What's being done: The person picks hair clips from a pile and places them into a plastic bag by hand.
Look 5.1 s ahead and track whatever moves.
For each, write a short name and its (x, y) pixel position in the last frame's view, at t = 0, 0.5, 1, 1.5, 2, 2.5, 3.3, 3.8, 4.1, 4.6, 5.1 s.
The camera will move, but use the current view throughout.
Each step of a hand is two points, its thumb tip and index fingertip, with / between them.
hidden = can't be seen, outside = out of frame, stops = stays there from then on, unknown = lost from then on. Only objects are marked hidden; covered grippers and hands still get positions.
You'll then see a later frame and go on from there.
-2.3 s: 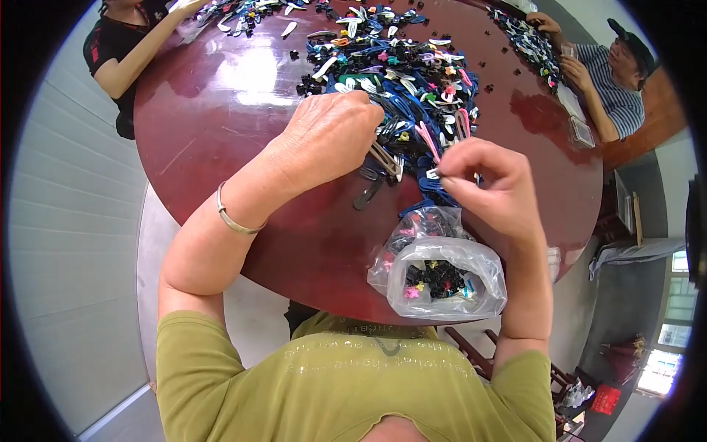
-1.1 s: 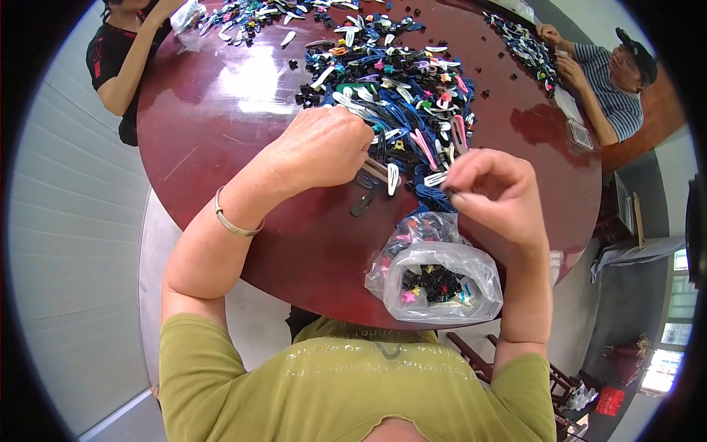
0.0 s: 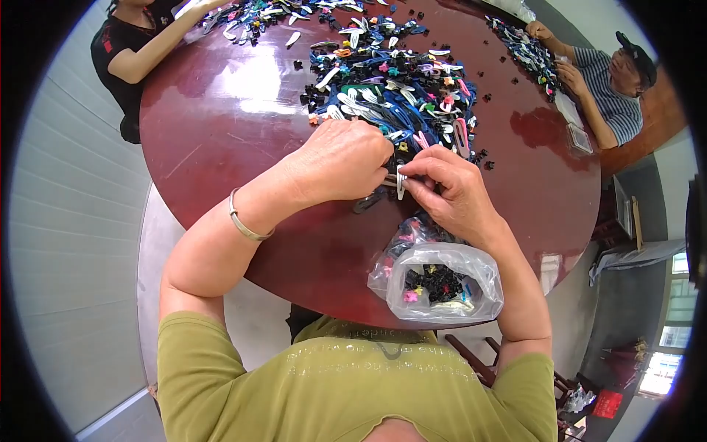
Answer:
small black claw clip: hidden hidden hidden hidden hidden hidden (397, 190) (465, 190) hidden hidden hidden
small black claw clip: hidden hidden hidden hidden hidden hidden hidden hidden hidden (413, 191) (485, 266)
left hand: (374, 169)/(367, 162) (389, 156)/(386, 150) (379, 154)/(378, 148) (372, 156)/(366, 151) (373, 153)/(375, 148) (384, 186)/(385, 184) (371, 167)/(370, 165) (383, 139)/(388, 129) (401, 181)/(408, 172) (396, 181)/(392, 173) (418, 199)/(431, 184)
right hand: (409, 184)/(406, 172) (436, 176)/(437, 159) (445, 198)/(447, 184) (422, 177)/(426, 170) (472, 230)/(474, 208) (415, 204)/(413, 191) (408, 197)/(410, 185) (464, 200)/(468, 185) (472, 259)/(476, 245) (417, 200)/(421, 189) (489, 279)/(491, 259)

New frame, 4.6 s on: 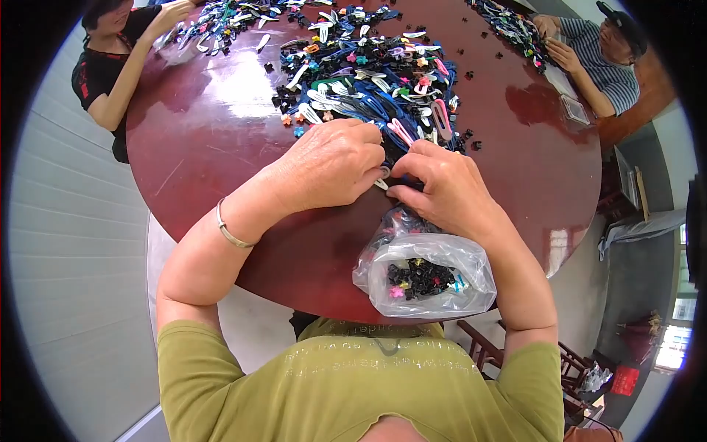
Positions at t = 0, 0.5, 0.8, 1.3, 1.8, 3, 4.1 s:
small black claw clip: (392, 181) (464, 259) hidden hidden hidden hidden hidden
left hand: (373, 174)/(368, 166) (398, 190)/(410, 172) (408, 191)/(411, 180) (391, 194)/(400, 170) (378, 170)/(381, 155) (371, 172)/(377, 155) (378, 171)/(374, 165)
right hand: (397, 191)/(400, 178) (471, 272)/(470, 251) (462, 201)/(463, 186) (446, 192)/(451, 177) (425, 152)/(437, 151) (449, 217)/(450, 198) (400, 182)/(401, 166)

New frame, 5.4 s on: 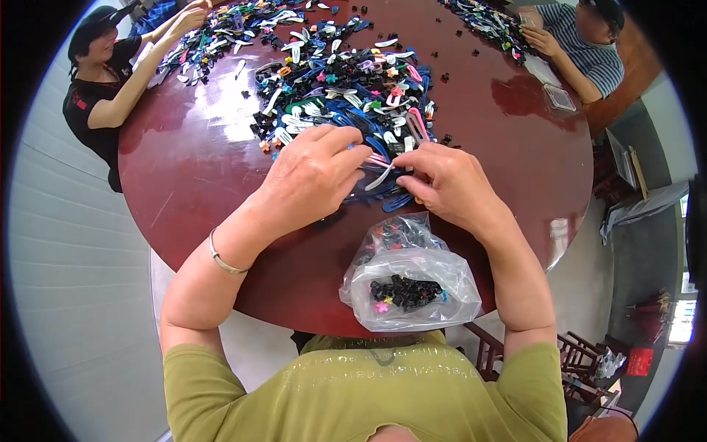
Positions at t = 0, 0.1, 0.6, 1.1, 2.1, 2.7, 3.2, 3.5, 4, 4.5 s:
pink snap hair clip: (377, 161) (374, 165) (398, 155) (407, 149) (424, 138) stops
left hand: (357, 172)/(364, 158) (353, 172)/(361, 159) (362, 170)/(367, 153) (346, 189)/(351, 186) (347, 200)/(351, 191) (349, 189)/(352, 176) (369, 212)/(370, 198) (383, 272)/(393, 265) (385, 240)/(384, 223) (375, 211)/(372, 194)
right hand: (404, 183)/(404, 168) (405, 184)/(403, 170) (402, 162)/(399, 151) (392, 177)/(391, 166) (384, 199)/(382, 189) (393, 192)/(395, 179) (389, 190)/(389, 175) (369, 201)/(368, 184) (409, 243)/(404, 219) (438, 310)/(439, 283)

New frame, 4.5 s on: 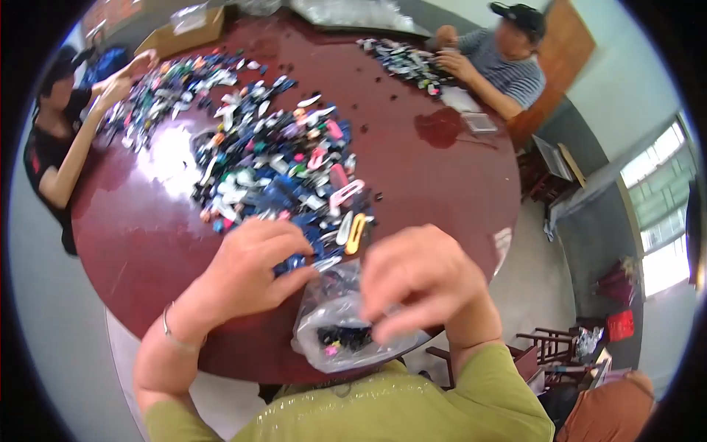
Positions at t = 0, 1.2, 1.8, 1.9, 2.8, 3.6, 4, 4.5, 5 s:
small black claw clip: hidden hidden (316, 234) (331, 250) hidden hidden hidden hidden hidden
small black claw clip: hidden hidden hidden hidden hidden hidden hidden (291, 233) (311, 238)
left hand: (309, 267)/(304, 252) (290, 245)/(291, 243) (276, 232)/(278, 222) (276, 230)/(274, 227) (274, 222)/(274, 217) (276, 227)/(276, 226) (280, 228)/(279, 227) (271, 222)/(273, 219) (234, 219)/(233, 220)
right hand: (375, 340)/(369, 318) (323, 244)/(325, 238) (320, 243)/(321, 232) (335, 261)/(331, 247) (305, 241)/(312, 228) (330, 275)/(325, 258) (306, 236)/(309, 226) (303, 235)/(297, 227) (317, 246)/(314, 232)

